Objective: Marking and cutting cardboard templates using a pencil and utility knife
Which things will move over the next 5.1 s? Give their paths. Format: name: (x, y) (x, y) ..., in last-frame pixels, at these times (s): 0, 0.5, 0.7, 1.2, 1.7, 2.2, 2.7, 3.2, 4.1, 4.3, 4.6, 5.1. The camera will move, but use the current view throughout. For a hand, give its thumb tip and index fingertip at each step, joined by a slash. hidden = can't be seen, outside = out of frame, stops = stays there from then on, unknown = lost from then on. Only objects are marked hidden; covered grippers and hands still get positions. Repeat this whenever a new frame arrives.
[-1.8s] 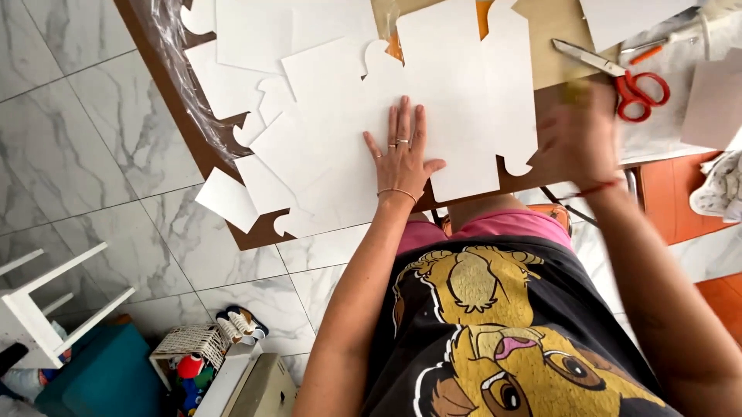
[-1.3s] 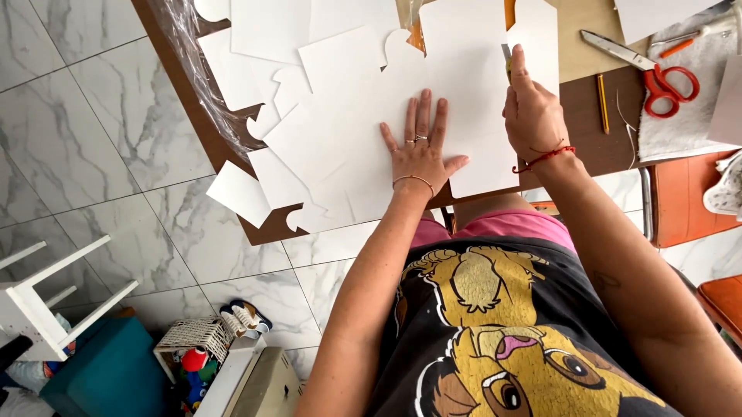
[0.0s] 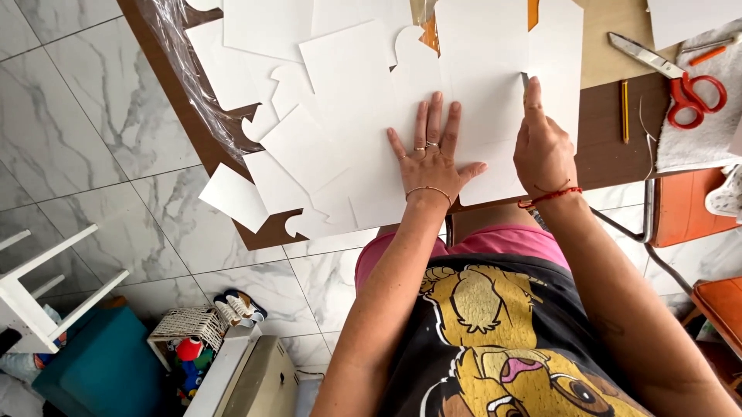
yellow utility knife: (526, 88) (527, 117) (527, 126) (527, 148) (496, 139) (450, 84) (452, 81) (453, 111) (460, 150) (462, 155) stops
left hand: (485, 166)/(457, 105) (484, 165)/(456, 104) (484, 166)/(455, 105) (485, 166)/(456, 106) (483, 174)/(440, 107) (450, 178)/(436, 106) (450, 177)/(436, 106) (434, 168)/(435, 106) (452, 176)/(437, 106) (452, 180)/(436, 105) (455, 179)/(437, 105) (461, 175)/(439, 106)
right hand: (530, 123)/(534, 82) (526, 150)/(528, 113) (525, 160)/(528, 124) (526, 182)/(528, 146) (495, 165)/(496, 118) (451, 114)/(451, 74) (452, 116)/(449, 77) (459, 145)/(456, 107) (464, 182)/(459, 146) (466, 190)/(461, 154) (469, 195)/(464, 157) (470, 196)/(463, 158)

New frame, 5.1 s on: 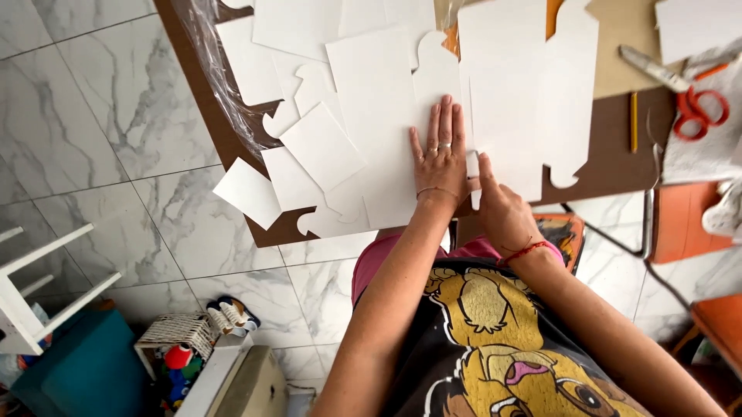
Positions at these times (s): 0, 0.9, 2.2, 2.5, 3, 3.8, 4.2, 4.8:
yellow utility knife: (479, 161) (491, 78) (513, 78) (531, 78) (550, 79) (482, 166) stops
white cardboard box template: (459, 116) (443, 139) (452, 149) stops
left hand: (473, 178)/(456, 109) (445, 182)/(473, 109) (443, 159)/(475, 101) (440, 161)/(474, 102) (437, 161)/(473, 103) (442, 152)/(455, 103) (446, 155)/(456, 100) (442, 151)/(453, 101)
right hand: (483, 197)/(477, 159) (533, 81)/(492, 73) (564, 76)/(516, 75) (584, 76)/(537, 77) (608, 79)/(555, 76) (519, 172)/(486, 165) (512, 169)/(480, 161) (520, 164)/(484, 162)

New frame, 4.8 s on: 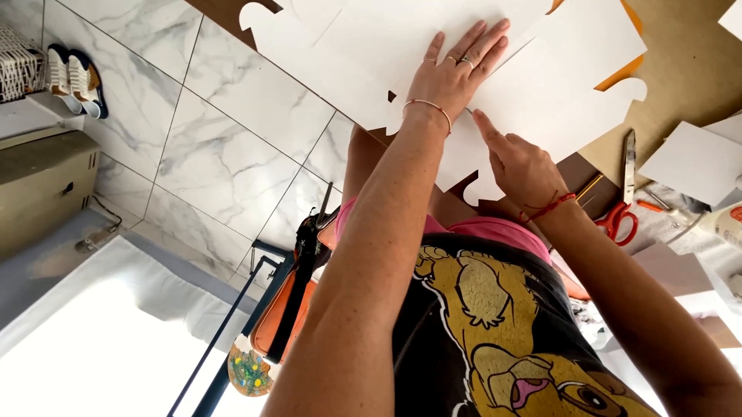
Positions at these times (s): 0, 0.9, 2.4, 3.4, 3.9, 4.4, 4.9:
yellow utility knife: (473, 116) (497, 149) (613, 106) (595, 56) (569, 51) (567, 47) (563, 46)
white cardboard box template: (466, 72) (466, 72) (484, 58) (497, 55) (492, 56) stops
left hand: (447, 81)/(502, 41) (430, 83)/(504, 41) (505, 112)/(493, 64) (530, 56)/(510, 59) (532, 51)/(508, 62) (530, 50)/(503, 57) (528, 50)/(502, 58)
right hand: (498, 148)/(477, 117) (520, 187)/(502, 151) (597, 115)/(591, 119) (599, 84)/(611, 41) (591, 71)/(573, 46) (594, 70)/(569, 49) (588, 71)/(565, 48)

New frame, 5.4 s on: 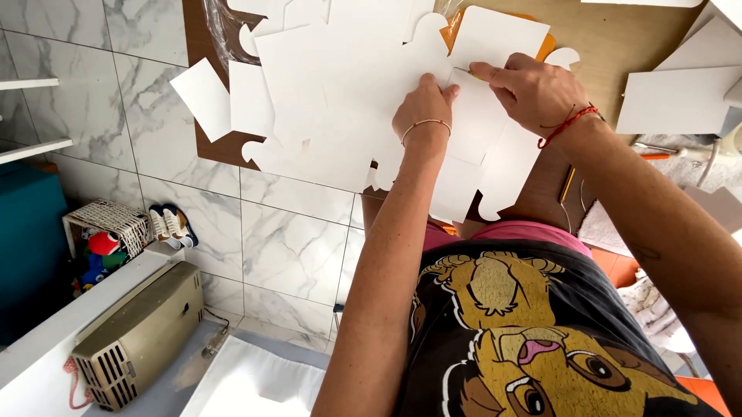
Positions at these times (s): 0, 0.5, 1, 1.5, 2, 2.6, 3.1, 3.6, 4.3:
yellow utility knife: (471, 73) (470, 71) (484, 70) (470, 21) (530, 53) (561, 56) (510, 95) (505, 85) (507, 83)
white rectangular cardboard cutout: hidden hidden hidden (469, 120) (473, 121) (466, 112) (471, 100) stops
left hand: (450, 85)/(435, 99) (451, 85)/(436, 99) (454, 86)/(440, 99) (452, 100)/(452, 107) (458, 95)/(453, 106) (452, 88)/(446, 102) (471, 101)/(464, 42) stops
right hand: (502, 81)/(474, 71) (508, 83)/(475, 70) (502, 82)/(489, 69) (454, 62)/(488, 52) (518, 87)/(542, 79) (554, 68)/(557, 67) (499, 122)/(523, 81) (498, 113)/(518, 73) (497, 115)/(516, 75)

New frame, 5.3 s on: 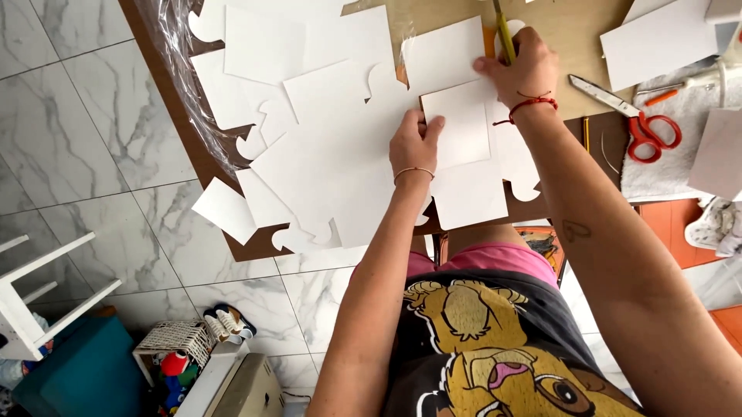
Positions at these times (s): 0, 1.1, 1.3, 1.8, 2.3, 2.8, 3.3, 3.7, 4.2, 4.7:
yellow utility knife: (504, 35) (503, 35) (507, 53) (500, 107) (501, 102) (505, 105) (454, 184) (454, 183) (454, 168) (455, 169)
left hand: (439, 120)/(428, 130) (444, 129)/(429, 132) (446, 144)/(429, 138) (448, 150)/(427, 141) (451, 150)/(429, 143) (449, 150)/(421, 147) (443, 152)/(432, 141) (443, 152)/(431, 144) (442, 154)/(426, 148) (439, 157)/(425, 146)
right hand: (477, 64)/(509, 59) (475, 62)/(509, 55) (493, 71)/(503, 81) (479, 134)/(494, 122) (482, 133)/(492, 120) (484, 132)/(497, 119) (466, 201)/(456, 173) (469, 193)/(456, 179) (491, 165)/(455, 158) (482, 163)/(456, 160)

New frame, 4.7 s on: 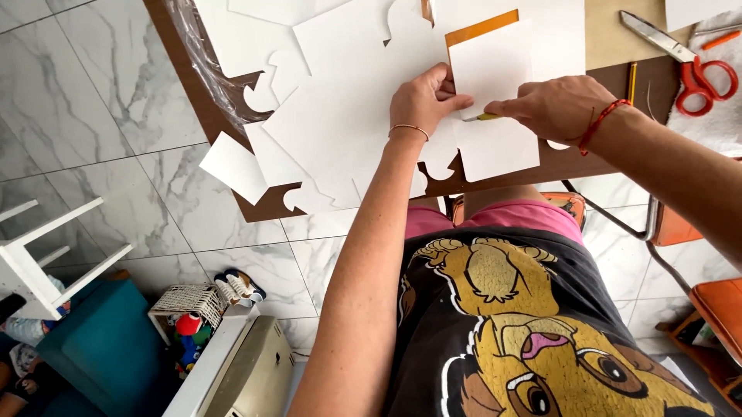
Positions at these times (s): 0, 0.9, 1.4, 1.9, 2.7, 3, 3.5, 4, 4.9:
yellow utility knife: (487, 117) (545, 82) (576, 73) (614, 11) outside outside outside outside outside
white cardboard box template: (431, 83) (438, 87) (437, 101) (437, 101) (437, 101) (437, 101) (464, 95) (451, 22) hidden
white rectangular cardboard cutout: (492, 70) (496, 64) (490, 67) (525, 37) outside outside stops
left hand: (471, 103)/(455, 91) (482, 94)/(464, 82) (481, 96)/(463, 84) (470, 194)/(472, 142) (436, 179)/(467, 160) (438, 184)/(460, 166) (437, 196)/(458, 175) (349, 177)/(364, 150) (374, 170)/(369, 169)
right hand: (519, 110)/(488, 108) (503, 115)/(546, 110) (517, 97)/(555, 72) (553, 52)/(584, 27) outside outside outside (700, 12)/outside outside

